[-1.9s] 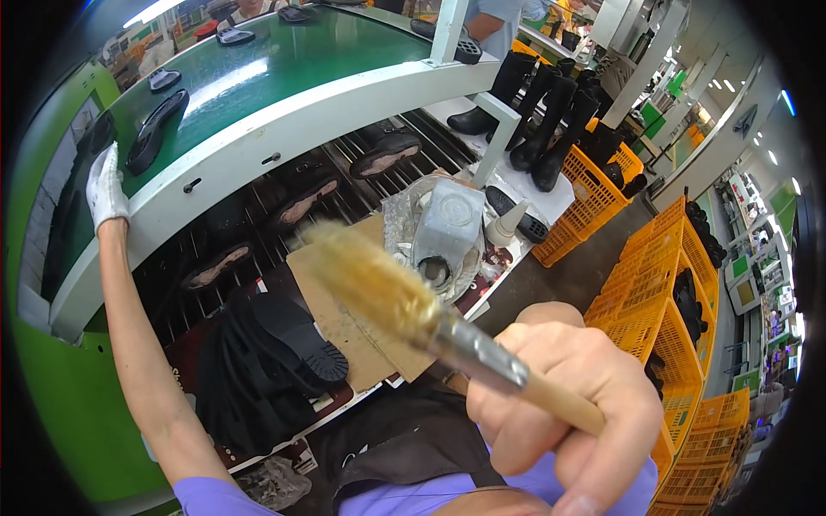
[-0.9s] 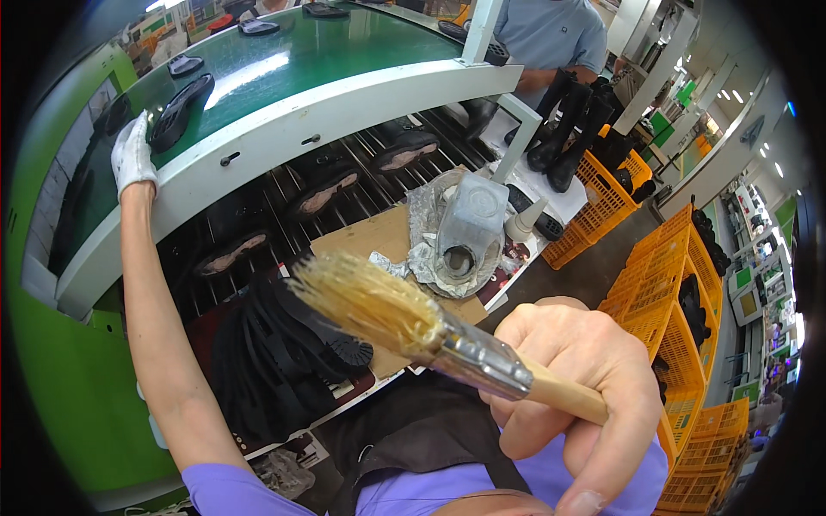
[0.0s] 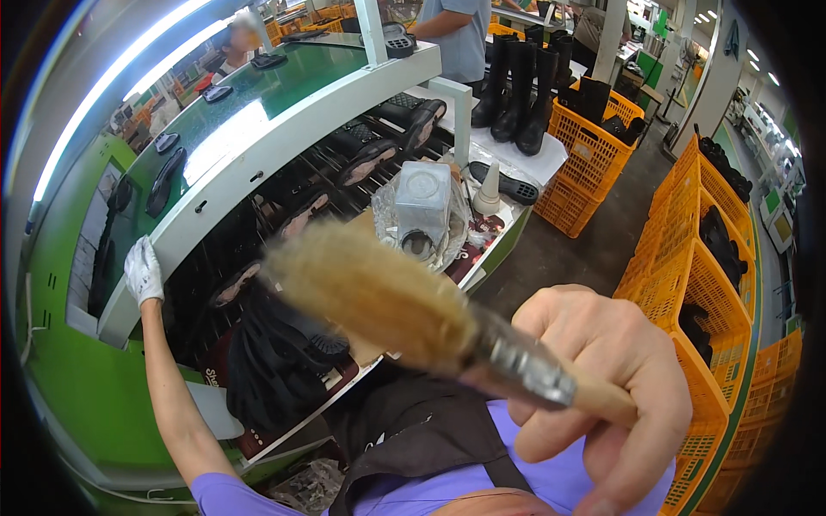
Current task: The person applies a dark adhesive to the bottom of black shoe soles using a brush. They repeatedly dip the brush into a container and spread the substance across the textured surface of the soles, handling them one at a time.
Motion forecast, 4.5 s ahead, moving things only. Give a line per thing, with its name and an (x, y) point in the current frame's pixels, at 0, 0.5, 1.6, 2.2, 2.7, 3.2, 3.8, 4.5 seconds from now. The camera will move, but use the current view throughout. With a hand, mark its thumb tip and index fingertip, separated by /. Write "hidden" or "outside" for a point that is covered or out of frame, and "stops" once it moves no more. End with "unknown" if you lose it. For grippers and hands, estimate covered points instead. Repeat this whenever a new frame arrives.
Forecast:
wooden-handled glue brush: (484, 348) (368, 270) (356, 266) (360, 264) (358, 275) (347, 275) (367, 267) (364, 263)
left hand: (149, 241)/(146, 236) (158, 238)/(148, 234) (159, 241)/(149, 234) (159, 242)/(148, 233) (161, 242)/(149, 233) (159, 243)/(146, 235) (272, 352)/(251, 341) (283, 343)/(270, 334)
right hand: (620, 512)/outside (363, 291)/(343, 296) (354, 271)/(343, 285) (360, 268)/(348, 282) (358, 277)/(349, 291) (359, 259)/(339, 276) (380, 250)/(358, 267) (373, 245)/(355, 267)

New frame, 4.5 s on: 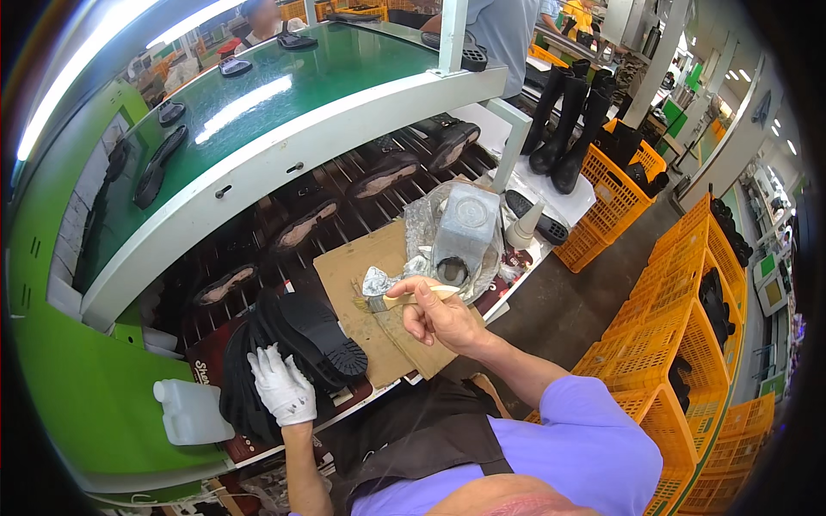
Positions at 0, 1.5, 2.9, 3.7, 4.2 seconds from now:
wooden-handled glue brush: (407, 298) (444, 278) (475, 273) (476, 277) (401, 323)
black rubber shoe sole: (320, 333) (317, 330) (363, 329) (338, 326) (364, 336)
left hand: (287, 360)/(274, 349) (373, 371)/(357, 339) (330, 347)/(369, 326) (397, 321)/(359, 285) (407, 332)/(367, 298)
right hand: (422, 281)/(392, 298) (460, 265)/(447, 270) (472, 277)/(473, 278) (492, 268)/(482, 271) (413, 319)/(405, 320)

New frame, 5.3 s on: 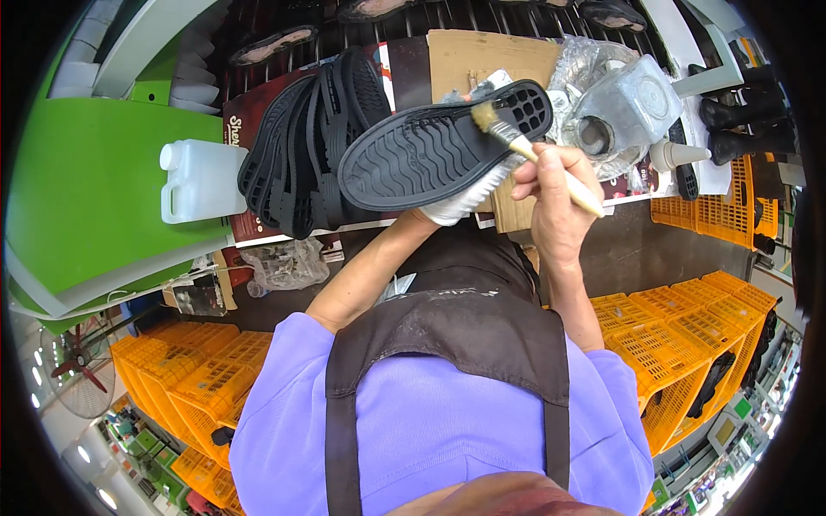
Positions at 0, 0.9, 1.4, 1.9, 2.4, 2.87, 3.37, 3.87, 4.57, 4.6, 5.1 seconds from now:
wooden-handled glue brush: (533, 155) (482, 139) (531, 110) (480, 165) (454, 207) (434, 215) (440, 213) (537, 130) (394, 194) (390, 196) (406, 155)
black rubber shoe sole: (445, 148) (457, 159) (454, 168) (438, 157) (408, 143) (419, 185) (426, 212) (369, 129) (389, 157) (389, 158) (422, 186)
left hand: (505, 167)/(478, 108) (497, 232)/(490, 197) (429, 188)/(467, 184) (386, 124)/(440, 124) (364, 110)/(420, 104) (408, 153)/(439, 151) (412, 183)/(440, 183) (411, 165)/(407, 107) (449, 182)/(432, 139) (448, 183)/(434, 143) (455, 249)/(460, 209)
right hand: (545, 153)/(534, 152) (494, 137)/(483, 137) (537, 104)/(525, 108) (483, 165)/(475, 161) (455, 209)/(449, 203) (454, 224)/(442, 211) (467, 225)/(453, 216) (556, 146)/(543, 132) (402, 189)/(395, 193) (395, 193)/(389, 197) (400, 159)/(404, 166)

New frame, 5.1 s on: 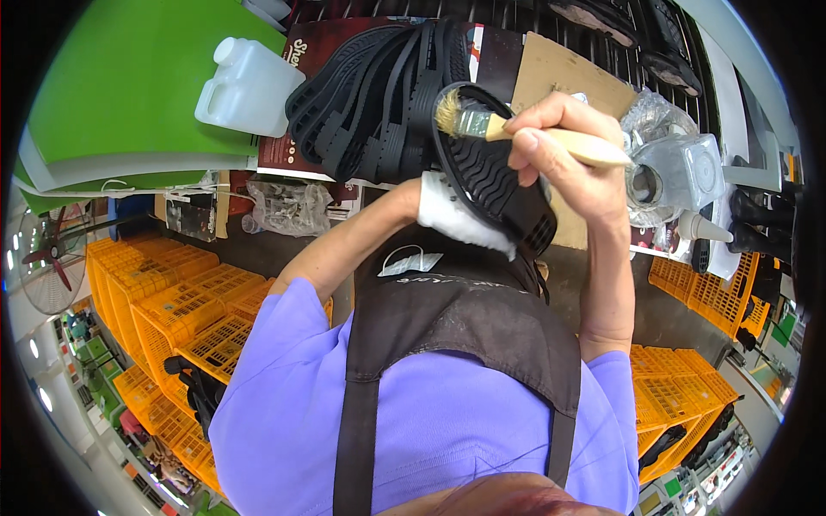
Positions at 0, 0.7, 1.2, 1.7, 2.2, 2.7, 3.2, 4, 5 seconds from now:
wooden-handled glue brush: (523, 133) (543, 125) (558, 113) (546, 138) (488, 206) (569, 137) (563, 113) (570, 127) (573, 153)
black rubber shoe sole: (490, 170) (462, 137) (463, 154) (461, 141) (447, 144) (466, 157) (483, 150) (498, 127) (416, 187)
left hand: (503, 242)/(519, 204) (422, 116)/(473, 126) (424, 129)/(473, 140) (407, 110)/(464, 150) (391, 107)/(445, 123) (419, 120)/(475, 161) (459, 154)/(487, 150) (488, 178)/(492, 109) (476, 111)/(495, 98)
right hand: (520, 135)/(514, 143) (537, 152)/(533, 129) (551, 130)/(547, 108) (538, 157)/(535, 139) (497, 235)/(491, 222) (561, 146)/(558, 131) (552, 118)/(555, 106) (564, 115)/(555, 124) (570, 140)/(559, 148)

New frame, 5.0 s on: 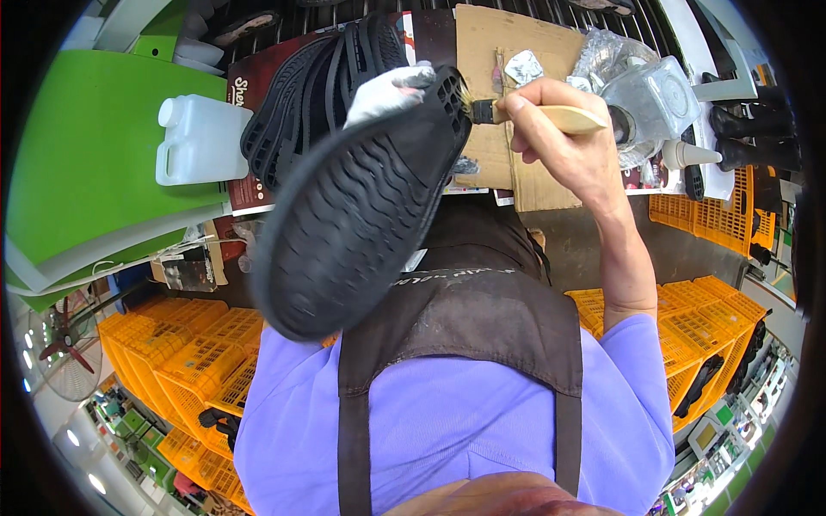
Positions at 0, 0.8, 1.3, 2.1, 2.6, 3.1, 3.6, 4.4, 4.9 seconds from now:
wooden-handled glue brush: (523, 114) (573, 103) (519, 65) (519, 69) (507, 158) (604, 123) (564, 132) (567, 136) (584, 146)
black rubber shoe sole: (374, 193) (371, 75) (431, 126) (428, 133) (419, 107) (368, 38) outside hidden hidden
black rubber shoe sole: hidden hidden hidden hidden hidden hidden (353, 101) (381, 89) (303, 14)
left hand: (412, 100)/(430, 81) (427, 133)/(433, 83) (373, 112)/(433, 108) (380, 122)/(428, 110) (381, 106)/(422, 97) (282, 28)/(392, 2) unknown
right hand: (515, 101)/(507, 112) (598, 108)/(568, 104) (523, 72)/(508, 64) (512, 84)/(506, 65) (494, 170)/(486, 159) (622, 129)/(605, 123) (577, 133)/(563, 127) (570, 133)/(557, 130) (590, 145)/(578, 137)

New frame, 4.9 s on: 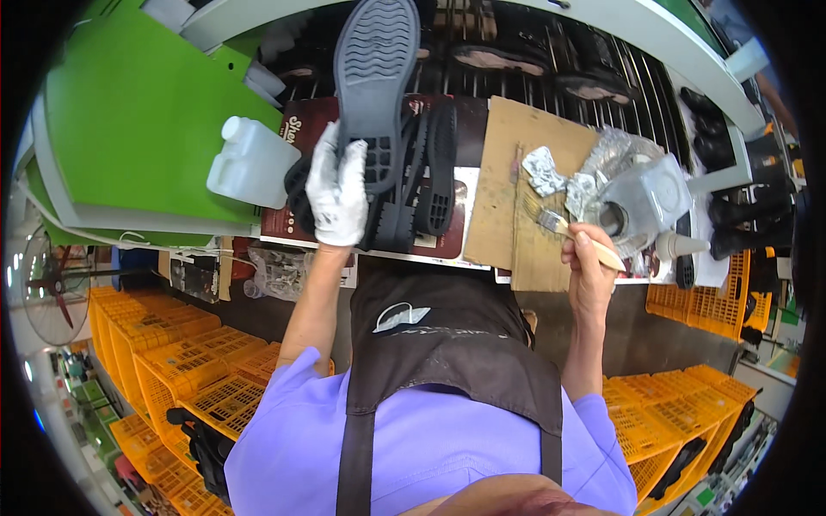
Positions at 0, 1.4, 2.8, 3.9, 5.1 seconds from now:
wooden-handled glue brush: (577, 237) (621, 242) (614, 244) (586, 205) (537, 184)
black rubber shoe sole: (373, 88) (514, 196) (482, 181) (482, 202) (497, 207)
left hand: (361, 150)/(341, 126) (467, 191)/(513, 203) (535, 214)/(516, 147) (537, 230)/(541, 173) (497, 277)/(511, 245)
right hand: (581, 237)/(573, 229) (617, 233)/(615, 237) (631, 252)/(622, 242) (592, 204)/(584, 201) (546, 185)/(535, 179)

